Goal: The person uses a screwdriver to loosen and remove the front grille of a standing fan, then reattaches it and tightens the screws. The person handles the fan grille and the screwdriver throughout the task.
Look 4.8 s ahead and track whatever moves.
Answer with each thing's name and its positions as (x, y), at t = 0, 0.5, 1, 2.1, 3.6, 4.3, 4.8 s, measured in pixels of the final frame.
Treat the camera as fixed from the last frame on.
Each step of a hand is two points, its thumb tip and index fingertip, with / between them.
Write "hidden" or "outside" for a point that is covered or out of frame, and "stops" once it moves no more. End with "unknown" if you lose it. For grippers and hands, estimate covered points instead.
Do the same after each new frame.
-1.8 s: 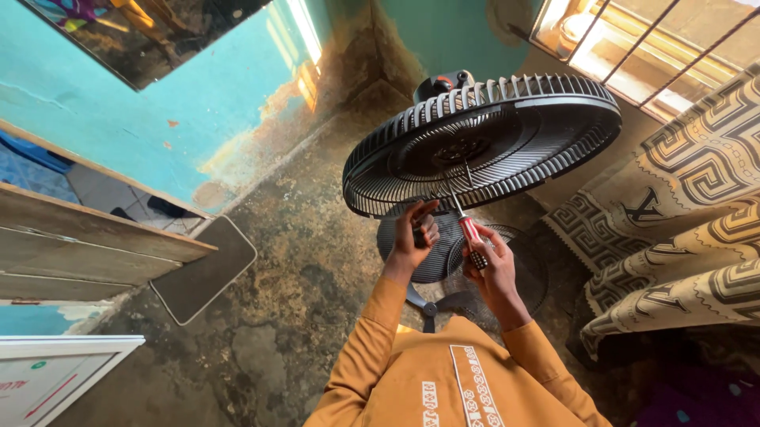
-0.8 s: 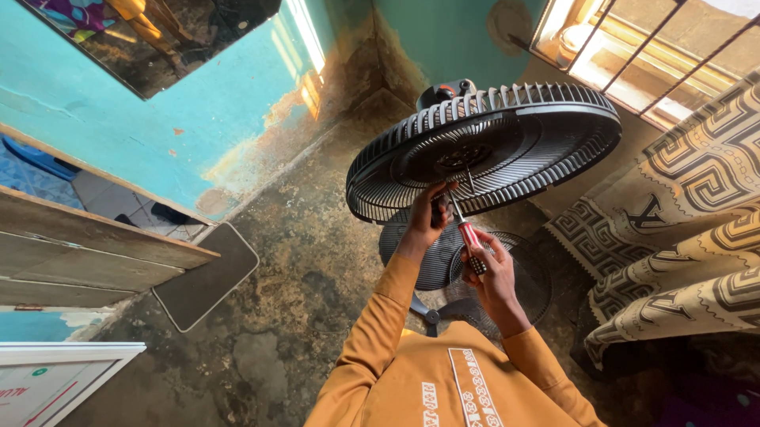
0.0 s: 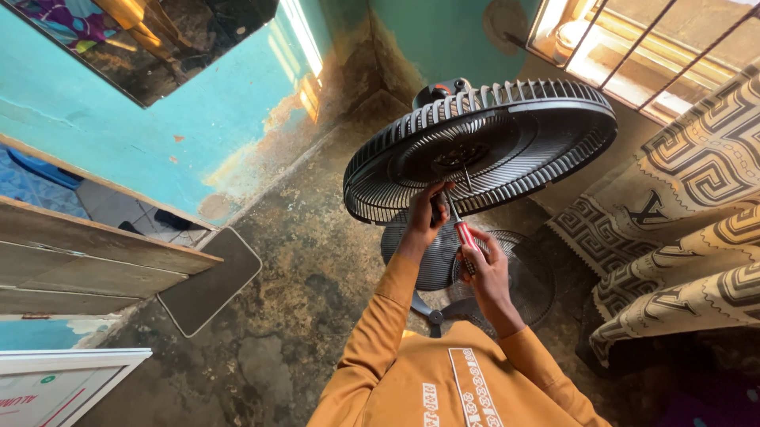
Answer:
red and white screwdriver: (464, 234) (453, 225) (452, 226) (463, 214) (450, 221) stops
left hand: (441, 180)/(453, 187) (440, 176)/(450, 185) (456, 199)/(447, 221) (376, 128)/(398, 129) (440, 193)/(455, 202) (451, 194)/(454, 207) (450, 193)/(454, 209)
right hand: (466, 248)/(466, 230) (472, 245)/(447, 244) (463, 240)/(449, 239) (480, 228)/(456, 238) (471, 244)/(452, 252) (455, 253)/(466, 249) (459, 256)/(463, 248)

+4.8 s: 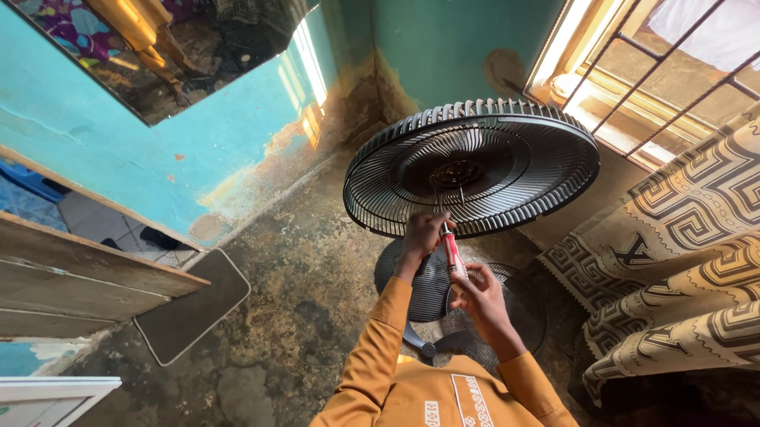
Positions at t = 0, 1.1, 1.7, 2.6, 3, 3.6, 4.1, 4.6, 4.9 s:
left hand: (447, 213)/(451, 229) (440, 204)/(444, 220) (435, 204)/(448, 218) (440, 196)/(445, 212) (439, 195)/(445, 210) (440, 194)/(442, 208) (436, 193)/(443, 203) (429, 193)/(442, 199) (426, 185)/(441, 186)
right hand: (456, 274)/(460, 267) (453, 272)/(444, 271) (460, 271)/(448, 274) (466, 271)/(458, 259) (446, 279)/(462, 267) (448, 279)/(468, 263) (449, 279)/(455, 264) (458, 276)/(441, 277) (446, 281)/(448, 269)

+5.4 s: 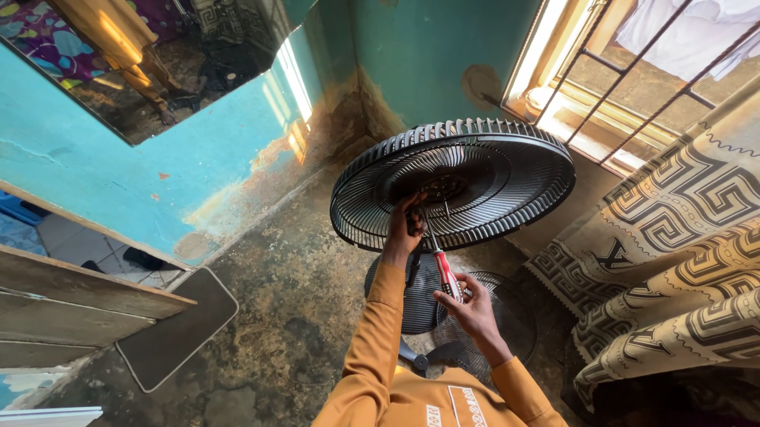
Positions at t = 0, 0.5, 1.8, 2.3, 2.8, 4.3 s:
red and white screwdriver: (443, 262) (447, 274) (502, 301) (500, 293) (468, 266) (465, 243)
small black fan knob: (413, 222) (415, 227) (418, 286) (418, 297) (415, 260) (411, 177)
left hand: (413, 195)/(427, 194) (414, 199)/(426, 205) (412, 269)/(430, 251) (418, 276)/(432, 265) (410, 230)/(427, 240) (399, 138)/(420, 150)
right hand: (435, 295)/(448, 282) (441, 306)/(452, 290) (475, 339)/(471, 323) (469, 315)/(477, 311) (465, 276)/(459, 273) (464, 250)/(461, 240)

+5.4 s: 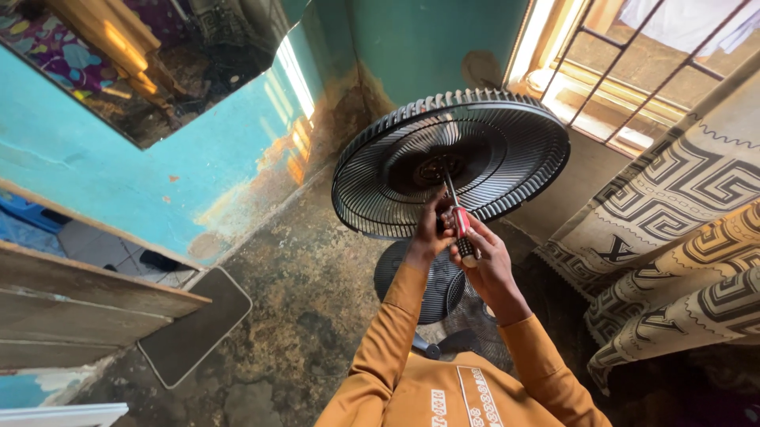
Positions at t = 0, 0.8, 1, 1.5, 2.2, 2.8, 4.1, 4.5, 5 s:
left hand: (444, 186)/(452, 203) (457, 185)/(465, 201) (453, 189)/(462, 207) (458, 194)/(467, 205) (455, 194)/(468, 208) (453, 197)/(467, 213) (453, 205)/(464, 226) stops
right hand: (470, 227)/(459, 211) (491, 237)/(465, 246) (478, 240)/(467, 244) (499, 245)/(462, 250) (496, 246)/(469, 253) (490, 251)/(472, 254) (466, 276)/(486, 241) (472, 264)/(484, 247) (486, 257)/(477, 255)

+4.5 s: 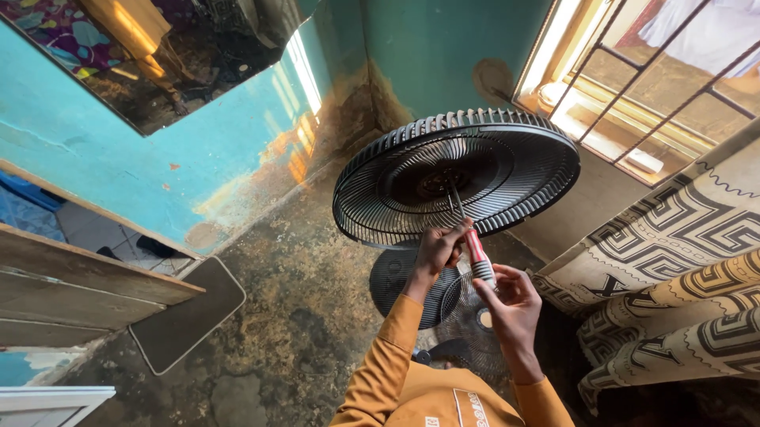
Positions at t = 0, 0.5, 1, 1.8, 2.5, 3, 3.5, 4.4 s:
left hand: (467, 222)/(464, 249) (465, 225)/(469, 246) (466, 230)/(478, 247) (466, 231)/(462, 254) (463, 229)/(466, 249) (451, 210)/(464, 221) (444, 177)/(444, 182) (449, 182)/(455, 185)
right hand: (478, 283)/(492, 267) (493, 278)/(483, 274) (501, 284)/(481, 288) (476, 286)/(491, 269) (469, 293)/(488, 267) (481, 284)/(487, 272) (471, 288)/(488, 263) (485, 280)/(489, 270)

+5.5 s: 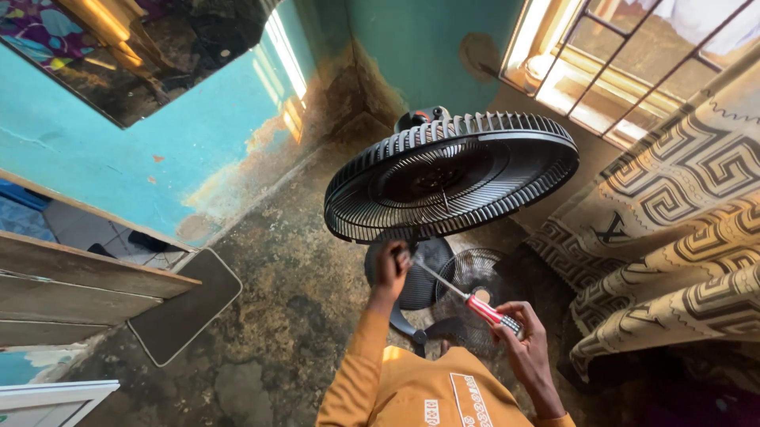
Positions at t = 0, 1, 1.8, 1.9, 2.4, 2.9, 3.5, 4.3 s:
red and white screwdriver: (479, 306) hidden (621, 236) (603, 218) (579, 195) (583, 246) (647, 400) hidden
black deep-rimmed fan grille: (446, 178) (446, 178) (446, 178) (446, 178) (440, 188) (445, 241) (558, 316) (570, 407)
small black fan knob: hidden (384, 294) (336, 290) (331, 279) (325, 241) (328, 288) (364, 290) (423, 295)
left hand: (398, 239)/(398, 250) (380, 273)/(389, 285) (327, 267)/(331, 280) (320, 259)/(324, 269) (311, 221)/(316, 232) (314, 266)/(318, 281) (395, 261)/(391, 283) (419, 264)/(435, 270)
right hand: (495, 323)/(498, 311) (542, 328)/(533, 317) (592, 218)/(593, 201) (576, 204)/(590, 181) (556, 187)/(557, 189) (559, 236)/(555, 250) (617, 370)/(617, 372) outside

